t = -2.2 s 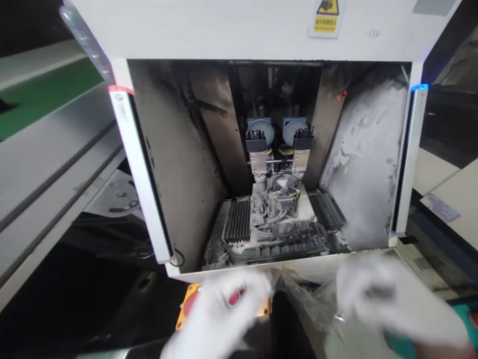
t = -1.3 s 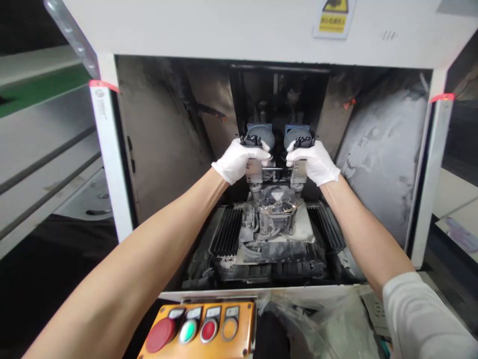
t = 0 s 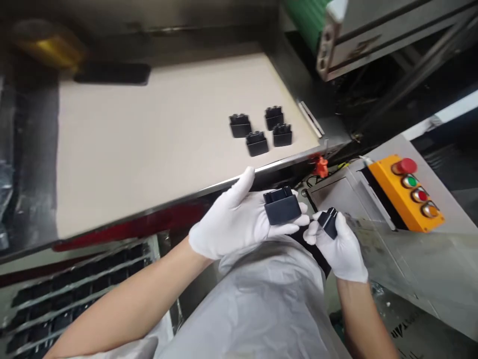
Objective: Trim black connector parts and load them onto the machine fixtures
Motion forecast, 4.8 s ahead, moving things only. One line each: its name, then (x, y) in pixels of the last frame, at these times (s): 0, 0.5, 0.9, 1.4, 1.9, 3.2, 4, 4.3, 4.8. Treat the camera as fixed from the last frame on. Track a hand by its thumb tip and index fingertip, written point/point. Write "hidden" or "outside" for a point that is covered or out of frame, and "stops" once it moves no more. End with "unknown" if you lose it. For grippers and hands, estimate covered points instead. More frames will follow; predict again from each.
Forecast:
black connector part: (282, 206) (182, 207) (183, 200) (194, 202) (81, 152) (99, 160) hidden hidden hidden
black connector part: (329, 222) (258, 211) (261, 214) (260, 221) (146, 149) (141, 147) (141, 147) hidden hidden
black connector part: (257, 144) (257, 144) (257, 144) (257, 144) (257, 144) (257, 144) (339, 217) hidden outside
black connector part: (282, 136) (282, 136) (282, 136) (282, 136) (282, 136) (281, 134) (344, 256) outside outside
left hand: (261, 165)/(304, 197) (183, 242)/(217, 190) (173, 228)/(221, 186) (201, 202)/(225, 191) (129, 159)/(132, 146) (239, 153)/(233, 126) (361, 223)/(348, 222) unknown
right hand: (339, 211)/(315, 217) (272, 197)/(260, 203) (269, 204)/(259, 211) (266, 211)/(257, 221) (137, 164)/(148, 158) (278, 142)/(270, 122) (348, 241)/(339, 247) outside outside

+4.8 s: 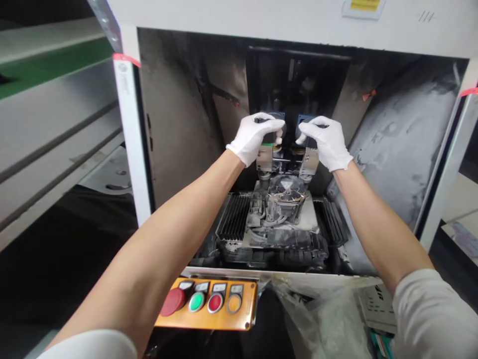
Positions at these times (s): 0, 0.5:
left hand: (286, 124)/(278, 128) (275, 113)/(275, 130)
right hand: (299, 124)/(305, 133) (319, 106)/(303, 132)

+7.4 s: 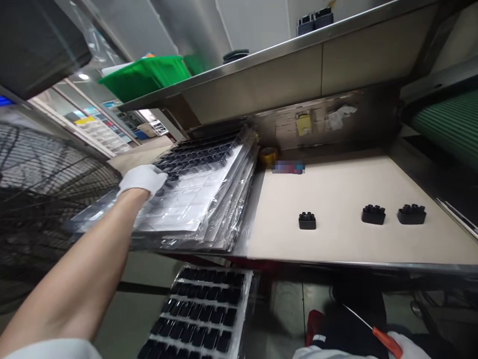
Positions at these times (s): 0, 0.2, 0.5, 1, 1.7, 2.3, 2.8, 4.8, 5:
black connector part: (307, 220) (307, 220) (307, 220) (307, 220) (307, 220) (345, 325) (325, 301) hidden hidden
orange air blow gun with metal nozzle: hidden (385, 339) (393, 349) (394, 348) (392, 346) (419, 356) outside outside outside
left hand: (171, 170)/(161, 174) (207, 170)/(207, 164) (299, 177)/(294, 166) (293, 171)/(282, 168) (289, 195)/(285, 188) (356, 329)/(353, 306) (333, 311)/(321, 303) (291, 333)/(296, 320) (350, 311)/(351, 298)

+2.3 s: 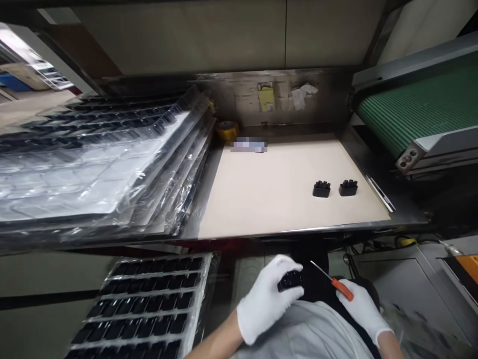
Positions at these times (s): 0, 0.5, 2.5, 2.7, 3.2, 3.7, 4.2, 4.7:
black connector part: (291, 280) (280, 266) hidden hidden hidden hidden hidden hidden
black connector part: (321, 189) (321, 189) (321, 189) (321, 189) (324, 191) (327, 194) (330, 196) (328, 207)
black connector part: (348, 187) (348, 187) (348, 187) (348, 187) (348, 187) (348, 187) (352, 195) (352, 202)
orange air blow gun with metal nozzle: (342, 289) (349, 308) (334, 298) (472, 320) outside (384, 239) stops
left hand: (299, 281)/(299, 265) (285, 273)/(276, 269) (248, 298)/(253, 286) (294, 269)/(296, 258) (347, 197)/(337, 186) (343, 195)/(331, 190) (327, 207)/(329, 200) (336, 177)/(321, 182)
right hand: (339, 293)/(337, 295) (345, 313)/(353, 324) (336, 300)/(333, 283) (434, 309)/(440, 297) (474, 307)/(472, 304) (351, 274)/(347, 275) (352, 199)/(342, 190) (371, 197)/(371, 188)

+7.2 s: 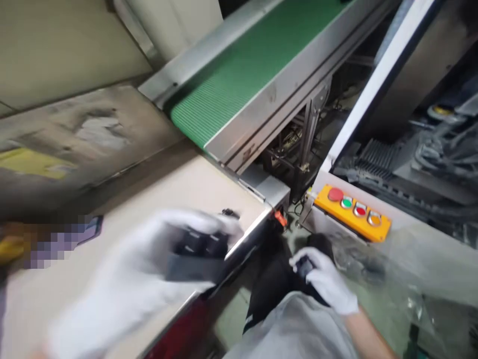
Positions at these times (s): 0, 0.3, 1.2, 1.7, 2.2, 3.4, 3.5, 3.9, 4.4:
black connector part: hidden (280, 275) (275, 266) (275, 241) (288, 279) (277, 246) (276, 245) (284, 270) (285, 277)
black connector part: (304, 266) (325, 296) (315, 288) (289, 252) (330, 295) (320, 261) (317, 259) (318, 294) (287, 327)
right hand: (307, 279)/(296, 264) (313, 308)/(330, 273) (296, 289)/(306, 273) (283, 264)/(292, 232) (310, 290)/(335, 271) (320, 266)/(315, 254) (324, 254)/(310, 247) (322, 290)/(307, 278) (279, 315)/(269, 288)

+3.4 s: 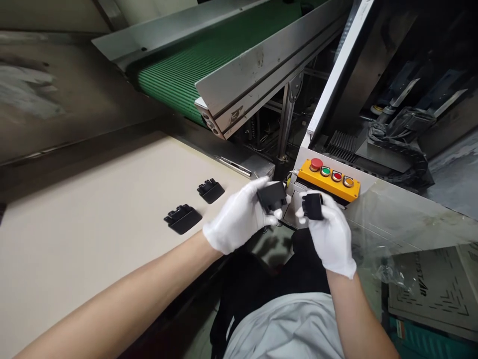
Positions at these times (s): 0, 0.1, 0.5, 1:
black connector part: (272, 196) (270, 197) (279, 217) (279, 226)
black connector part: (312, 206) (307, 214) (314, 231) (290, 262)
left hand: (282, 190)/(286, 194) (278, 179)/(286, 191) (297, 224)/(301, 209) (284, 227)/(298, 221)
right hand: (313, 208)/(308, 199) (313, 206)/(300, 205) (318, 222)/(303, 218) (280, 256)/(269, 229)

